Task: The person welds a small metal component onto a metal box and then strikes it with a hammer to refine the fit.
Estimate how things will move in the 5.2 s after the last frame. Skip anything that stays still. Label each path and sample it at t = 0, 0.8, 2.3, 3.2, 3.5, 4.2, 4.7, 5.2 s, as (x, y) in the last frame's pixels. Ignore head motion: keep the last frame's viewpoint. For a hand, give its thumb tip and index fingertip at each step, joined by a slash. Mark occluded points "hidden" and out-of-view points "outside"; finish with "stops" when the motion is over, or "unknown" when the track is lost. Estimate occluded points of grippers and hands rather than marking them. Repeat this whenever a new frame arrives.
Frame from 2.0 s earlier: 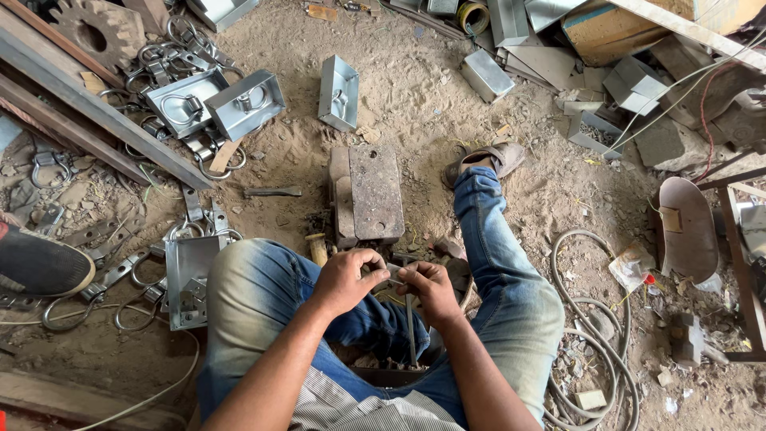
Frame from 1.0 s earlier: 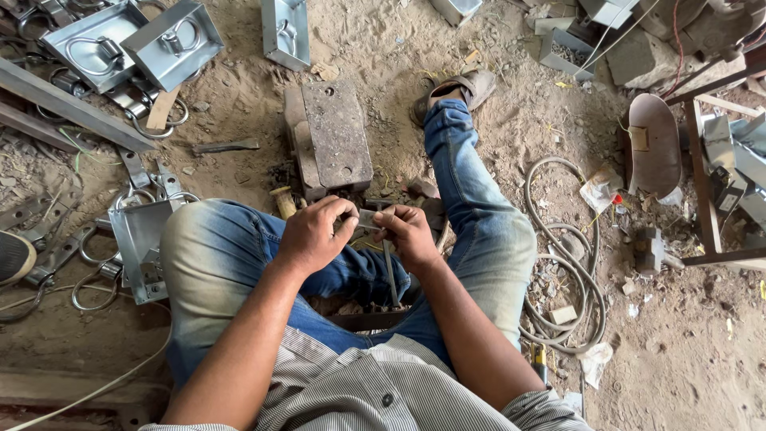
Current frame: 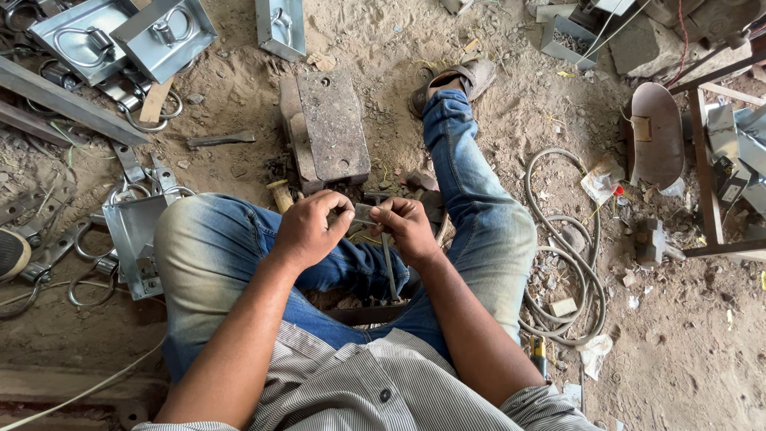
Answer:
small flat metal plate: (364, 213) (361, 211) (368, 200) (377, 195) (377, 195) (376, 196) (368, 202) (358, 211)
left hand: (352, 213)/(347, 212) (349, 212)/(347, 212) (341, 203)/(344, 208) (329, 196)/(335, 199) (333, 200)/(334, 199) (334, 198)/(328, 204) (344, 200)/(347, 210) (348, 203)/(350, 213)
right hand: (375, 212)/(377, 218) (372, 213)/(373, 217) (381, 201)/(377, 208) (390, 197)/(388, 204) (390, 198)/(388, 204) (388, 197)/(386, 206) (380, 202)/(378, 210) (370, 211)/(367, 215)

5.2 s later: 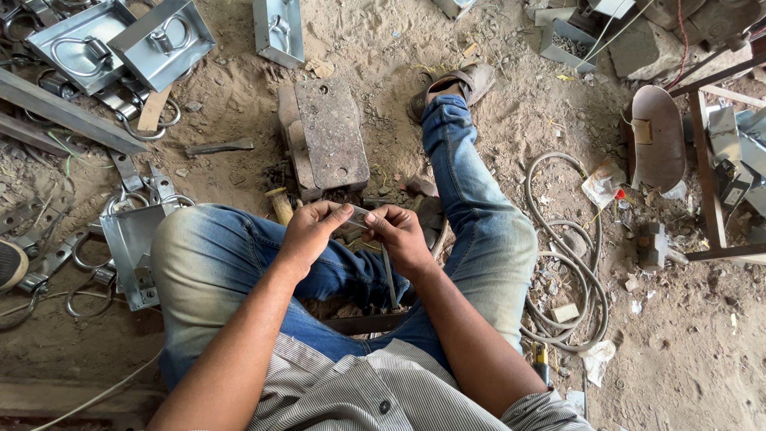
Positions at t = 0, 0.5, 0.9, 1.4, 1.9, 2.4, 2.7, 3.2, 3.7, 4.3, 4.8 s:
small flat metal plate: (358, 217) (368, 207) (377, 200) (377, 206) (393, 168) (391, 210) (411, 242) (402, 245) (404, 249) hidden hidden
galvanized metal box with ring handle: (162, 43) (162, 43) (162, 43) (162, 43) (162, 43) (162, 43) (162, 43) (162, 43) (172, 51) (203, 76) (203, 91)
left hand: (347, 209)/(349, 219) (350, 214)/(350, 219) (340, 202)/(343, 212) (342, 210)/(344, 214) (322, 208)/(327, 209) (324, 216)/(322, 206) (315, 220)/(316, 202) (274, 192)/(279, 188) (196, 93)/(166, 76) (184, 99)/(166, 95) (181, 85)/(178, 106)
right hand: (370, 217)/(367, 221) (383, 208)/(381, 217) (393, 206)/(389, 212) (392, 210)/(390, 213) (400, 178)/(404, 179) (400, 216)/(405, 210) (421, 242)/(421, 241) (409, 246)/(410, 245) (412, 250)/(413, 249) (410, 255)/(416, 254) (404, 250)/(409, 249)

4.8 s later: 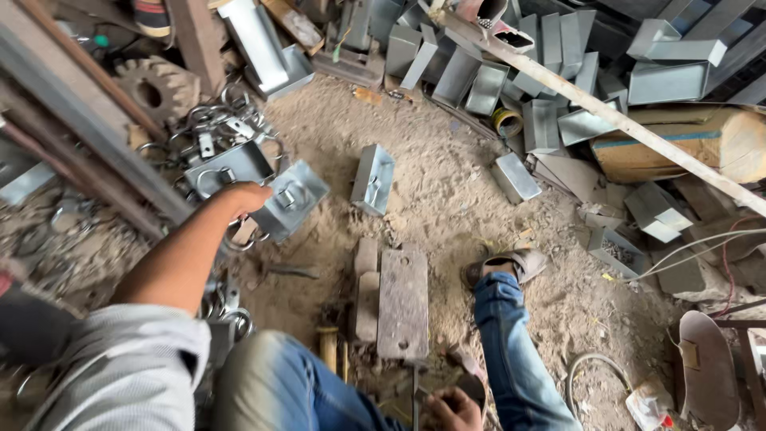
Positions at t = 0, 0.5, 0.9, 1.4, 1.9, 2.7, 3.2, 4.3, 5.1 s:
galvanized metal box with ring handle: (288, 200) (317, 280) (391, 347) (397, 356) (402, 355) (406, 350) (405, 354) (408, 356) (414, 357)
left hand: (272, 190)/(261, 204) (325, 303)/(334, 306) (393, 355)/(418, 370) (391, 365)/(422, 381) (402, 370)/(434, 382) stops
right hand: (429, 396)/(434, 396) (440, 403)/(441, 401) (440, 405)/(440, 405) (441, 402)/(440, 400) (437, 400)/(438, 397) (439, 404)/(439, 401) stops

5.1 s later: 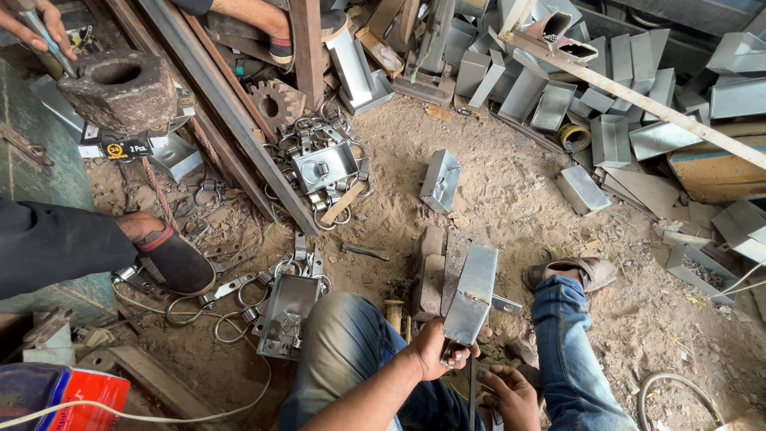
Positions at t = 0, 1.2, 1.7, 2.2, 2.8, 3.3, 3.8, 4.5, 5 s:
galvanized metal box with ring handle: (472, 293) (490, 306) (518, 347) (521, 348) (476, 360) (469, 368) (463, 370) (466, 368) (458, 366)
left hand: (461, 317)/(486, 330) (479, 336)/(488, 349) (477, 366)/(472, 366) (474, 362)/(468, 363) (475, 324)/(457, 281) (455, 334)/(455, 306) (453, 332)/(453, 304) (445, 327)/(449, 307) (442, 321)/(451, 300)
right hand: (489, 374)/(491, 370) (514, 366)/(505, 366) (552, 368)/(517, 352) (533, 369)/(512, 358) (490, 375)/(486, 370) (482, 384)/(479, 375) (476, 386)/(474, 380) (484, 382)/(479, 375) (480, 379)/(479, 375)

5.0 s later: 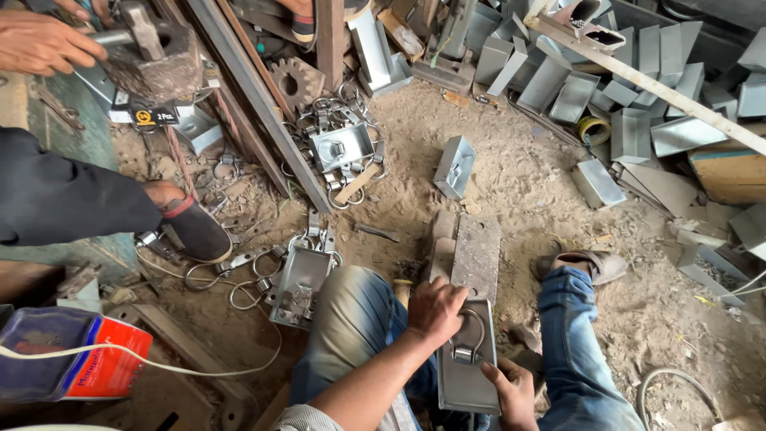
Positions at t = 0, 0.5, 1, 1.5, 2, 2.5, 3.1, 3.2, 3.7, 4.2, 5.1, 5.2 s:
galvanized metal box with ring handle: (468, 356) (469, 357) (479, 357) (480, 358) (484, 354) (504, 359) (502, 356) (504, 357) (511, 330) (493, 288) (456, 253) (455, 252)
left hand: (455, 309)/(466, 289) (452, 311)/(466, 293) (471, 313)/(478, 302) (472, 325)/(475, 320) (496, 353)/(479, 327) outside/(483, 401) (521, 426)/(486, 391) (522, 428)/(482, 393) (498, 348)/(492, 332) (423, 259)/(459, 260) (403, 245)/(429, 251) (405, 244)/(430, 252)
right hand: (489, 371)/(488, 366) (489, 369)/(487, 365) (499, 368)/(495, 369) (499, 367)/(494, 370) (507, 363)/(498, 364) (530, 364)/(514, 364) (530, 369)/(519, 364) (530, 368)/(520, 365) (595, 369)/(559, 369) (581, 360)/(555, 362) (538, 339)/(527, 341) (528, 345)/(523, 341)

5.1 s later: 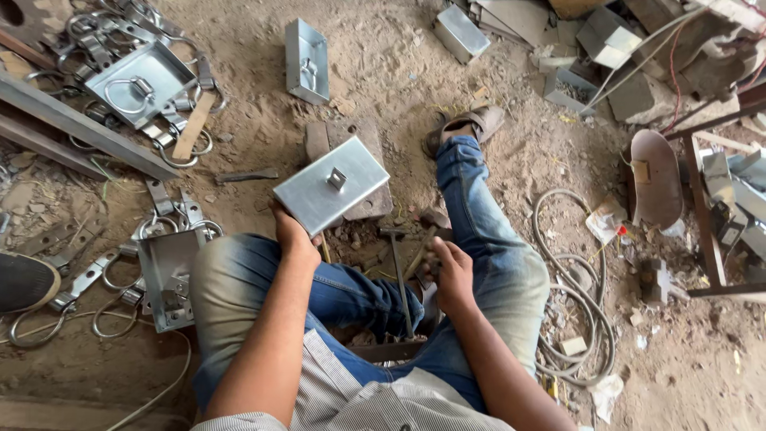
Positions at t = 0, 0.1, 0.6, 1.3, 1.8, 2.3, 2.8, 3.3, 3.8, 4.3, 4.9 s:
galvanized metal box with ring handle: (332, 186) (331, 185) (330, 188) (341, 185) (344, 182) (354, 186) (351, 181) (354, 183) stops
small hammer with metal rod handle: (400, 280) (400, 280) (400, 280) (398, 270) (437, 238) (388, 225) (418, 218) (410, 212) (403, 213) (394, 212) (407, 215)
left hand: (268, 200)/(302, 194) (270, 199)/(304, 195) (270, 198)/(303, 194) (278, 190)/(309, 193) (283, 183)/(316, 188) (292, 189)/(320, 193) (292, 190)/(318, 194) stops
right hand: (437, 241)/(428, 246) (431, 248)/(426, 244) (406, 228)/(402, 227) (397, 275)/(402, 254) (445, 251)/(436, 229) (401, 224)/(393, 231) (426, 220)/(418, 242) (415, 210)/(410, 236) (409, 216)/(406, 245) (403, 216)/(406, 242) (418, 219)/(411, 247)

